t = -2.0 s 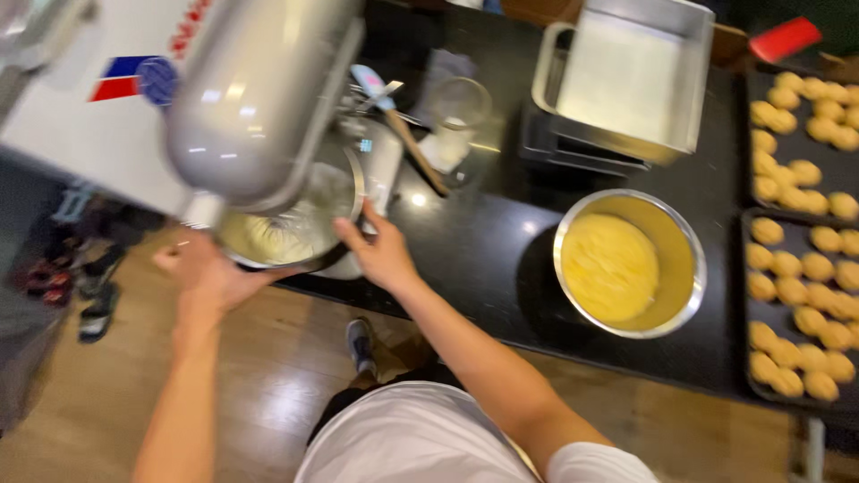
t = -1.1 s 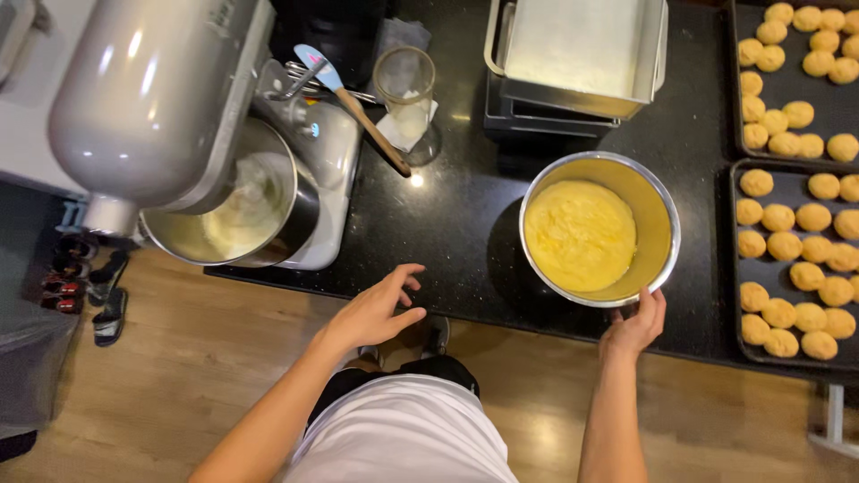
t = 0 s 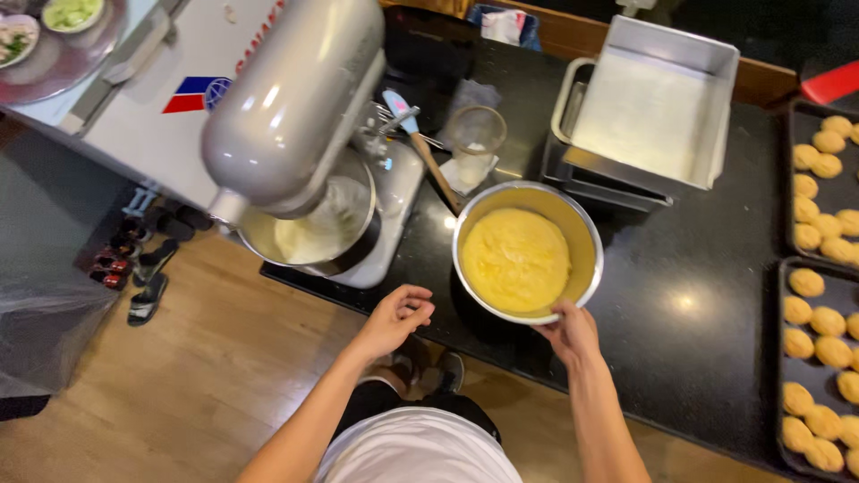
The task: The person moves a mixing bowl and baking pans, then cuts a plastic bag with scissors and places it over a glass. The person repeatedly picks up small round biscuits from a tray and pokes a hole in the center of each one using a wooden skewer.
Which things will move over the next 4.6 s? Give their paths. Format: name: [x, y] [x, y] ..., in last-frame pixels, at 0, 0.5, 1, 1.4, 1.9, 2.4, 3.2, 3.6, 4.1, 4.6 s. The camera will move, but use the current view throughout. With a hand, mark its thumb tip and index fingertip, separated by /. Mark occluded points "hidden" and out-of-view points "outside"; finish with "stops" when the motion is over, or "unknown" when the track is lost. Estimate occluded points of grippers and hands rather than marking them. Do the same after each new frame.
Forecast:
steel pot of yellow custard: [526, 252] [379, 186] [421, 41] [508, 82] [477, 61] stops
stack of metal baking pans: [647, 111] [647, 111] [647, 111] [647, 111] [647, 111] [606, 115] [593, 139] [553, 152] [671, 126] [797, 95]
left hand: [427, 310]/[427, 297] [300, 305]/[300, 293] [231, 321]/[233, 318] [247, 287]/[251, 284] [252, 310]/[253, 308] [308, 316]/[310, 313] [456, 230]/[456, 228] [434, 242]/[433, 239] [423, 228]/[424, 229] [455, 233]/[456, 234]
right hand: [553, 304]/[550, 291] [558, 283]/[573, 269] [533, 104]/[525, 99] [587, 152]/[577, 153] [555, 174]/[543, 183] [541, 189]/[540, 193] [524, 224]/[521, 228] [499, 236]/[501, 235] [551, 208]/[554, 209] [639, 189]/[636, 193]

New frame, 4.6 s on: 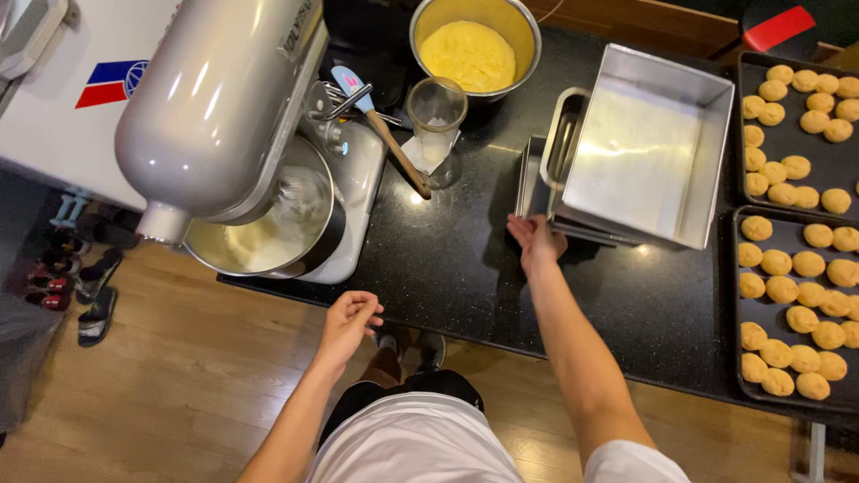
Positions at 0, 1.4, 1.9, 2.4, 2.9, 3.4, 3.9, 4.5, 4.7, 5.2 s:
stack of metal baking pans: [638, 148] [578, 147] [559, 263] stops
left hand: [374, 299]/[375, 298] [384, 327]/[384, 324] [352, 409]/[359, 404] outside outside outside [23, 126]/[32, 122] outside outside outside
right hand: [537, 218]/[535, 221] [539, 230]/[533, 233] [430, 379]/[421, 386] outside outside/[6, 359] outside [138, 153]/[143, 153] [146, 30]/[148, 31] outside [184, 50]/[184, 52]

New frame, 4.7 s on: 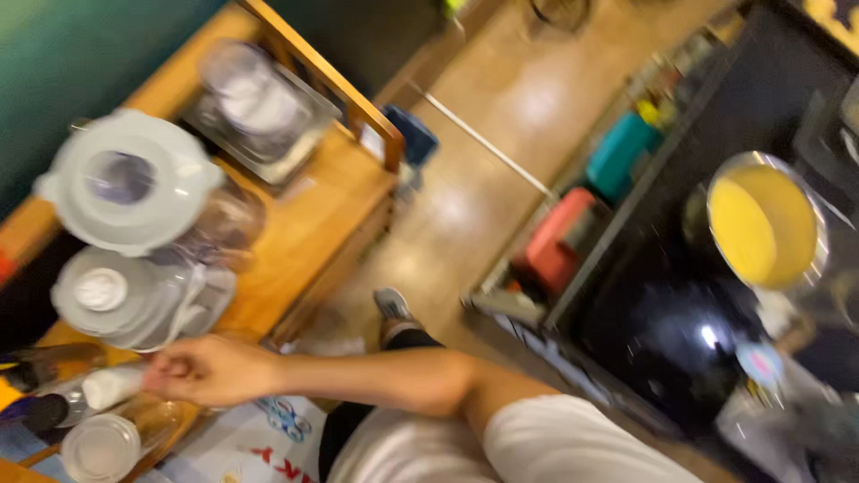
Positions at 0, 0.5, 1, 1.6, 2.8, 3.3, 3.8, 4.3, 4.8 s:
yellow-handled scissors: hidden [140, 219] [125, 430] [390, 382] [437, 403] outside outside outside outside
wooden skewer: hidden hidden hidden [395, 328] hidden outside outside outside outside
clear plastic piping bag: hidden hidden hidden hidden [411, 393] outside outside outside outside
left hand: [138, 237]/[109, 222] [112, 231]/[97, 218] outside [316, 350]/[307, 340] [397, 416]/[393, 416] outside outside outside outside
right hand: [170, 397]/[168, 390] [303, 329]/[301, 328] [224, 441]/[207, 428] [375, 352]/[382, 365] [434, 343]/[418, 363] outside outside outside outside

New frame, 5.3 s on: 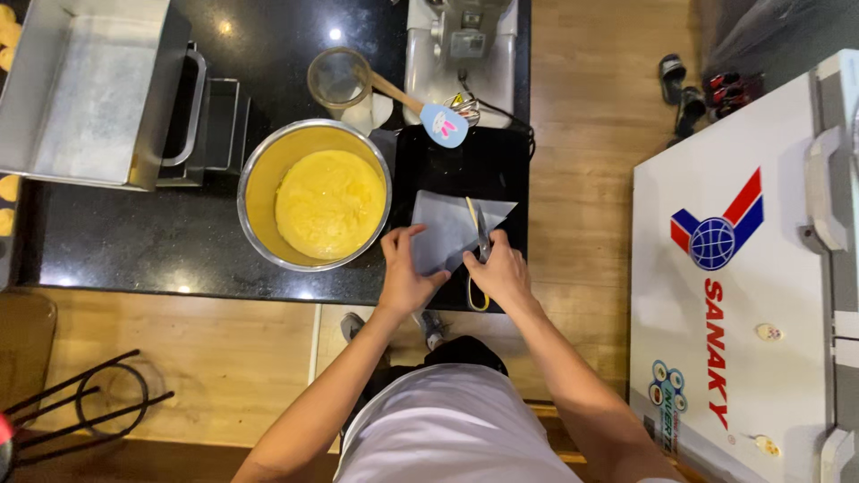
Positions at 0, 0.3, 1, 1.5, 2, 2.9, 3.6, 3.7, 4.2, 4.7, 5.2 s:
yellow-handled scissors: [481, 262] [457, 239] [458, 240] [470, 247] [497, 202] [509, 203] stops
wooden skewer: [474, 221] [449, 209] [451, 213] [461, 212] [479, 228] [473, 231] [402, 84] [402, 81] [430, 74] [370, 222] [278, 246]
clear plastic piping bag: [450, 231] [453, 220] [440, 231] [440, 231] [442, 231] [321, 380] [310, 313] [293, 309] [299, 291] [252, 295] [176, 320]
tall clear glass: [342, 87] [342, 87] [342, 87] [342, 87] [342, 87] [342, 87] [360, 85] [361, 82] [370, 64] [333, 252] [271, 260]
left hand: [447, 274]/[421, 225] [444, 276]/[433, 230] [419, 294]/[401, 265] [419, 294]/[415, 260] [406, 287]/[404, 280] [276, 309]/[263, 302] [276, 242]/[276, 249] [267, 239]/[265, 244] [289, 219]/[289, 218] [238, 225]/[240, 205] [154, 286]/[117, 254]
right hand: [466, 255]/[485, 243] [452, 232]/[462, 211] [462, 261]/[474, 244] [470, 258]/[479, 243] [499, 219]/[505, 209] [489, 239]/[493, 237] [384, 80]/[399, 98] [389, 81]/[400, 94] [418, 78]/[421, 95] [369, 248]/[374, 257] [290, 261]/[311, 269]

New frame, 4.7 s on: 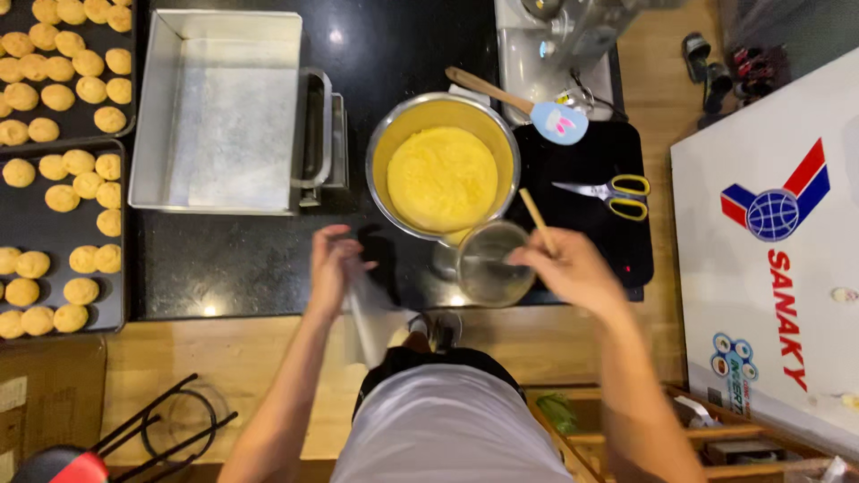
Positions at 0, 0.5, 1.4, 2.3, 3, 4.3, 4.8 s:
wooden skewer: [540, 225] [446, 267] [525, 261] stops
clear plastic piping bag: [369, 319] [318, 354] [383, 317] [363, 276] [438, 288] [407, 261] [408, 276]
tall clear glass: [486, 262] [407, 282] [433, 293] [433, 293] [433, 293] [433, 293] [409, 282]
left hand: [345, 249]/[342, 230] [295, 323]/[255, 296] [320, 306]/[317, 297] [346, 291]/[310, 326] [440, 373]/[432, 361] [423, 306]/[410, 242] [420, 309]/[405, 245]
right hand: [517, 253]/[524, 261] [421, 279]/[439, 283] [424, 308]/[413, 311] [395, 259]/[407, 254] [367, 264]/[337, 249] [389, 272]/[378, 254] [417, 284]/[425, 268]

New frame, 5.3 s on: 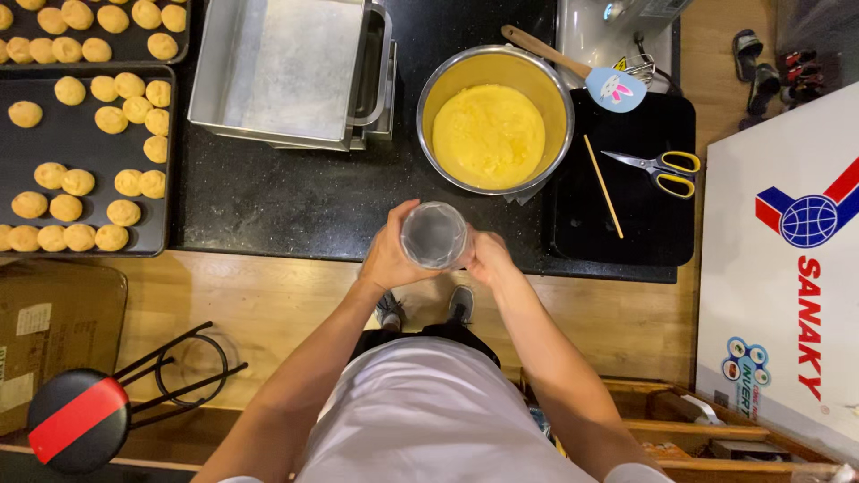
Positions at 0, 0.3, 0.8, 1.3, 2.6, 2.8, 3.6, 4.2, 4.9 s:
wooden skewer: [603, 186] [603, 186] [603, 186] [603, 186] [608, 199] [610, 208] [139, 334] outside outside
clear plastic piping bag: [435, 236] [430, 230] [433, 250] [430, 251] [496, 255] stops
tall clear glass: [435, 237] [430, 231] [492, 250] stops
small round biscuit: [153, 184] [153, 184] [153, 184] [153, 184] [153, 184] [153, 184] [153, 184] [58, 200] [74, 196]
left hand: [449, 273]/[417, 203] [450, 270]/[420, 206] [407, 258]/[391, 237] [361, 262]/[375, 270] [498, 284]/[456, 263] [500, 297]/[452, 266] [190, 257]/[155, 244] [96, 215]/[77, 190] [73, 180]/[98, 182]
right hand: [465, 225]/[459, 229] [457, 212]/[450, 217] [467, 204]/[458, 216] [473, 216]/[468, 220] [591, 219]/[599, 217] [605, 225]/[609, 228] [328, 296]/[324, 292] [179, 242]/[185, 244] [92, 172]/[95, 183]

